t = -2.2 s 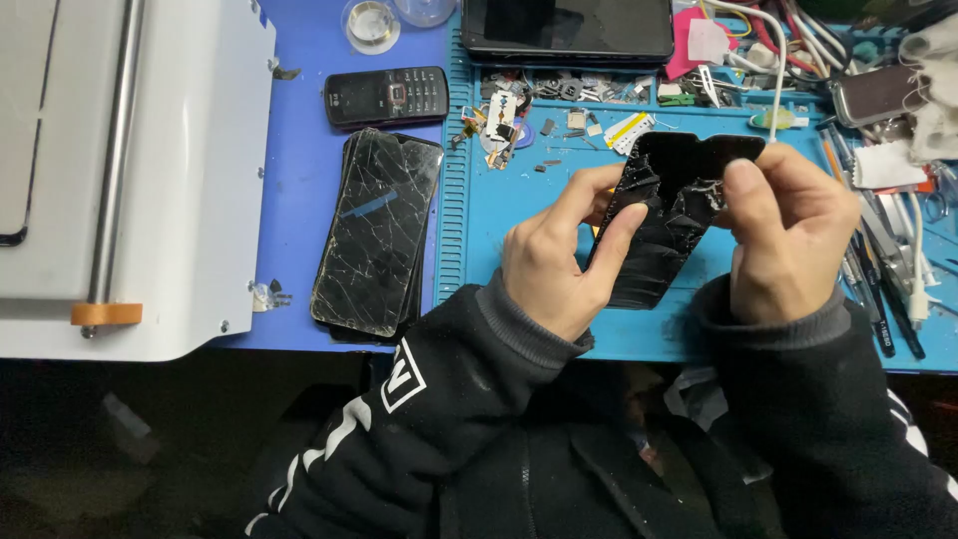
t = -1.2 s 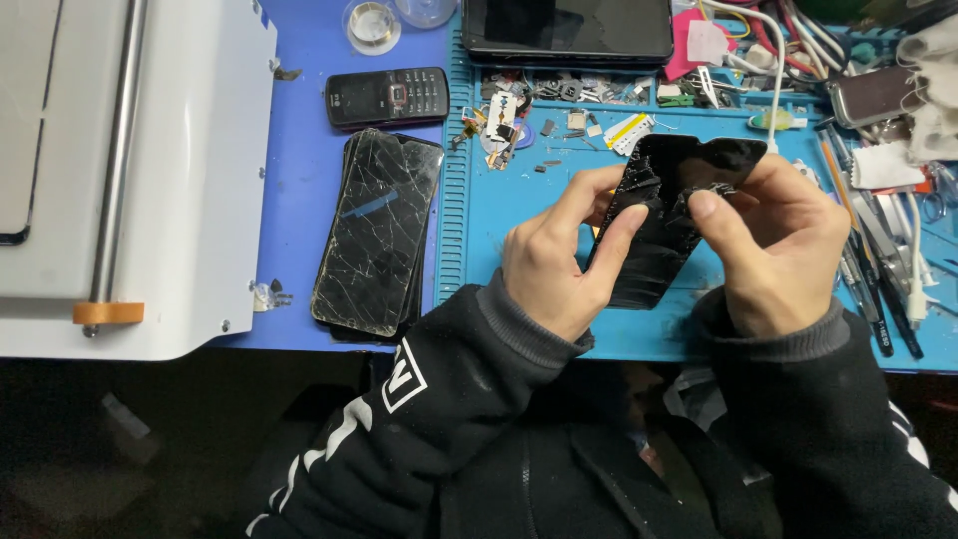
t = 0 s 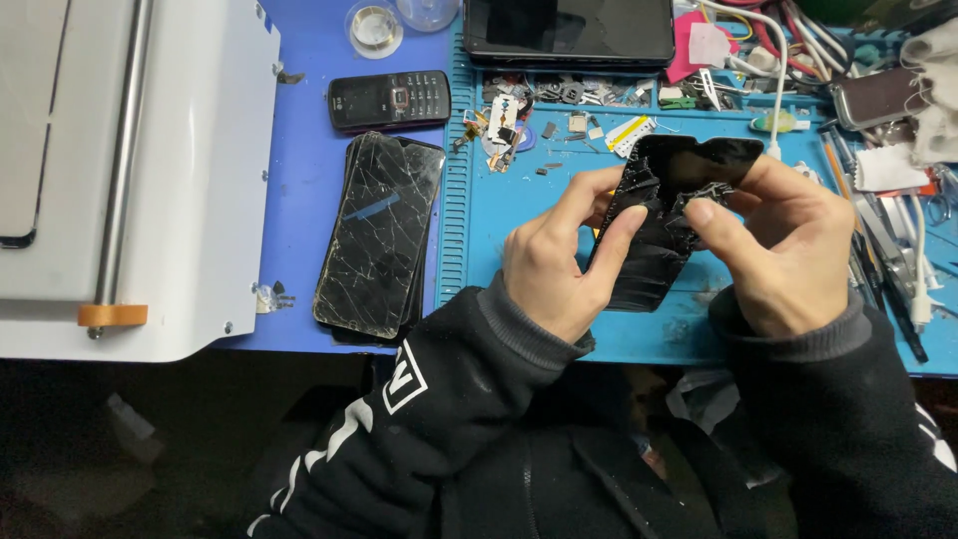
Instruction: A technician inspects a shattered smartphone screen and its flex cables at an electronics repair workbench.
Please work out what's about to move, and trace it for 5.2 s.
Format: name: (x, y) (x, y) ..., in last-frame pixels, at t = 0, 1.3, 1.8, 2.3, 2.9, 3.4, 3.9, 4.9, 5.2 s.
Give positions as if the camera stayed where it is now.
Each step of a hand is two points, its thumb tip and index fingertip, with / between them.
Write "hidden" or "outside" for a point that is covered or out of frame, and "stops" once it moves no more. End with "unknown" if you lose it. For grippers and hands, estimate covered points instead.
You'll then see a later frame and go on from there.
right hand: (694, 207)/(694, 167) (732, 198)/(718, 186) (718, 205)/(718, 188) (722, 196)/(721, 184) (712, 213)/(722, 197) (726, 195)/(731, 186) (721, 196)/(729, 194) (718, 185)/(708, 192) (713, 210)/(709, 220)

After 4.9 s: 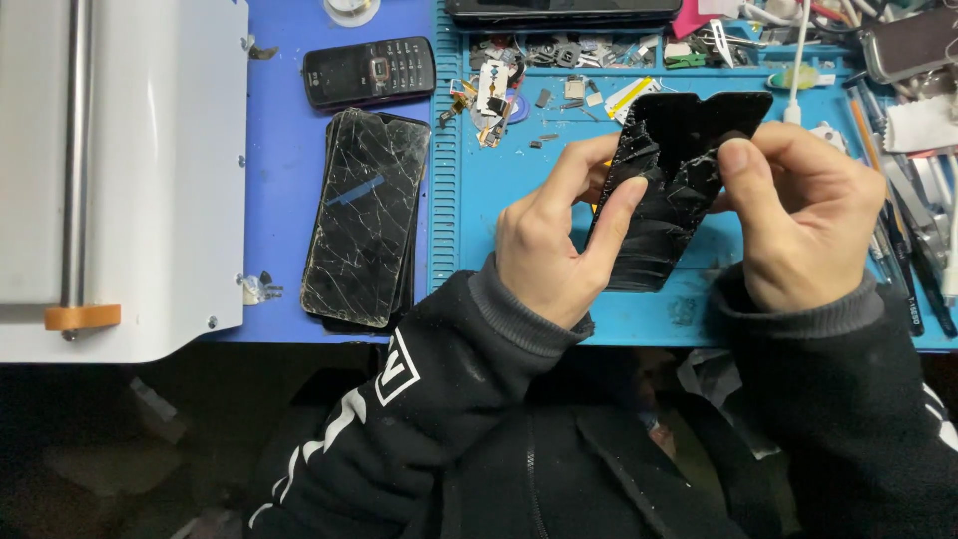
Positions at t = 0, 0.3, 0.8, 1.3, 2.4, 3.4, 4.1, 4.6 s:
right hand: (730, 150)/(720, 159) (724, 179)/(720, 189) (733, 166)/(736, 157) (726, 179)/(733, 164) (741, 172)/(744, 159) (718, 174)/(730, 156) (759, 152)/(741, 150) (713, 177)/(720, 154)

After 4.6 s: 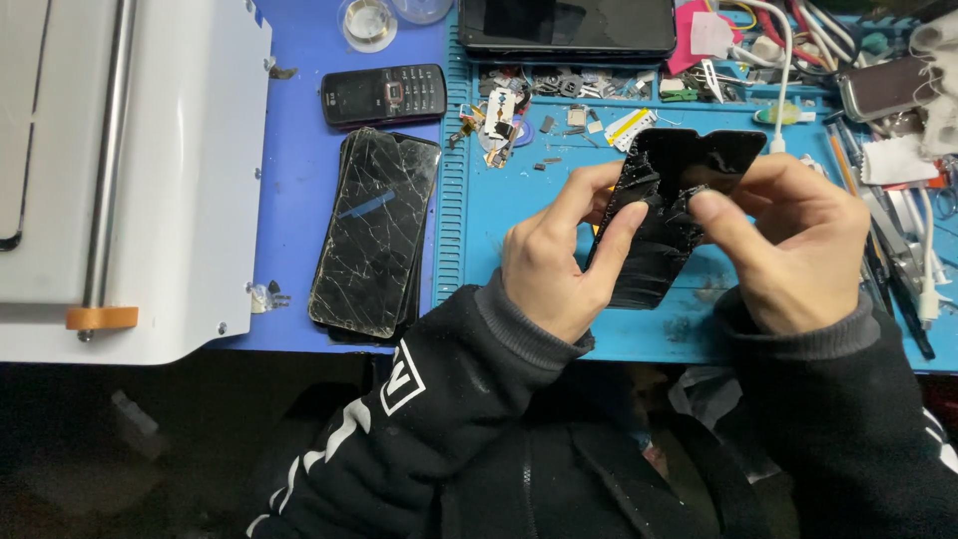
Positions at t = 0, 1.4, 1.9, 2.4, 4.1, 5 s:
black phone display panel with adhesive residue: (672, 211) (678, 178) (680, 156) (690, 139) (699, 167) (652, 202)
left hand: (640, 207)/(625, 174) (646, 177)/(630, 140) (648, 157)/(638, 131) (648, 147)/(646, 118) (657, 170)/(657, 141) (622, 202)/(614, 160)
right hand: (703, 199)/(709, 178) outside unknown

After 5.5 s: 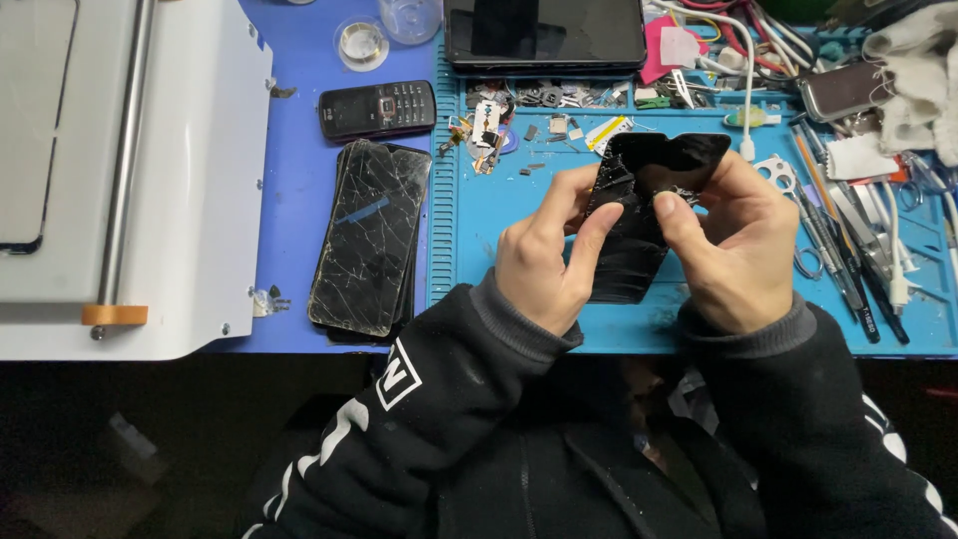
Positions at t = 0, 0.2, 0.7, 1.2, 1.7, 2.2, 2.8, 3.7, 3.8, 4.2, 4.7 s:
right hand: (660, 200)/(665, 167) (674, 196)/(667, 175) (655, 202)/(659, 165) (658, 197)/(666, 176) (670, 192)/(673, 185) (695, 191)/(689, 175) (683, 202)/(685, 168) (688, 189)/(693, 197) (684, 191)/(692, 192) (698, 193)/(699, 202) (685, 207)/(690, 187)

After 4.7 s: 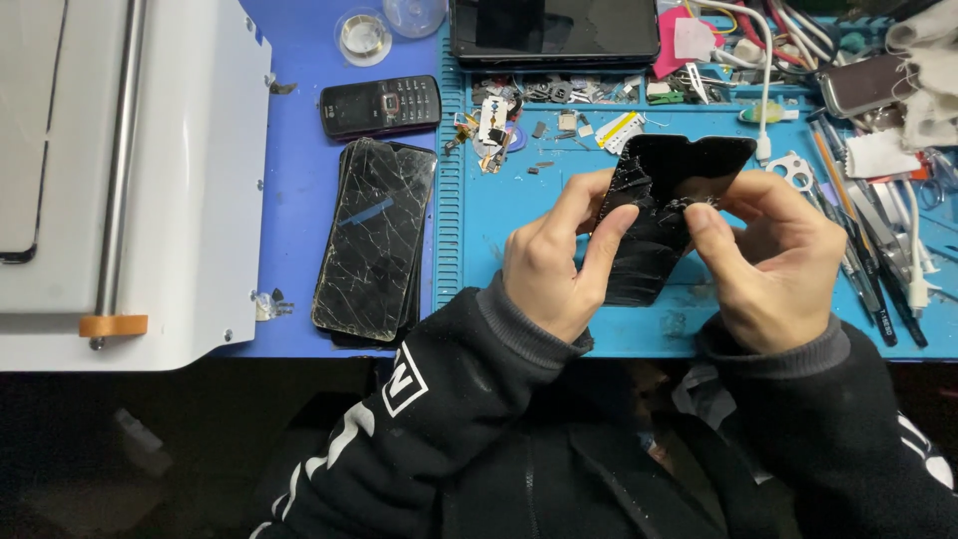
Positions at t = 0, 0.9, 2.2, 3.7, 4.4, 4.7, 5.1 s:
right hand: (696, 210)/(702, 188) (718, 188)/(711, 202) (712, 193)/(709, 195) (699, 209)/(703, 203) (702, 212)/(700, 204) (699, 198)/(698, 199) (721, 210)/(713, 195)

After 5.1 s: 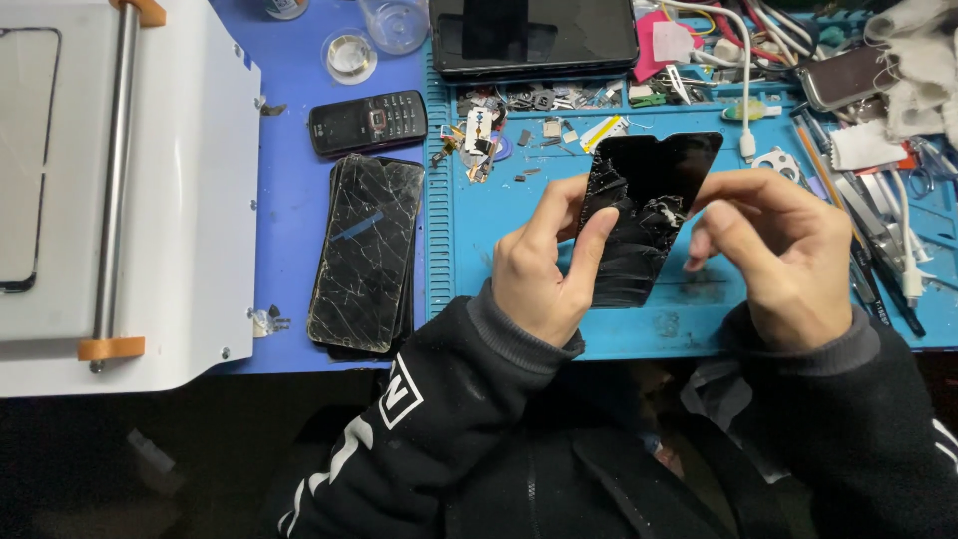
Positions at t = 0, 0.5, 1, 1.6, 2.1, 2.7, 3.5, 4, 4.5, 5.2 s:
right hand: (705, 211)/(696, 198) (677, 217)/(687, 201) (667, 213)/(675, 198) (670, 216)/(671, 200) (667, 211)/(670, 209) (672, 212)/(677, 202) (664, 218)/(674, 190) (661, 216)/(666, 192) (661, 204)/(662, 192) (663, 208)/(665, 197)

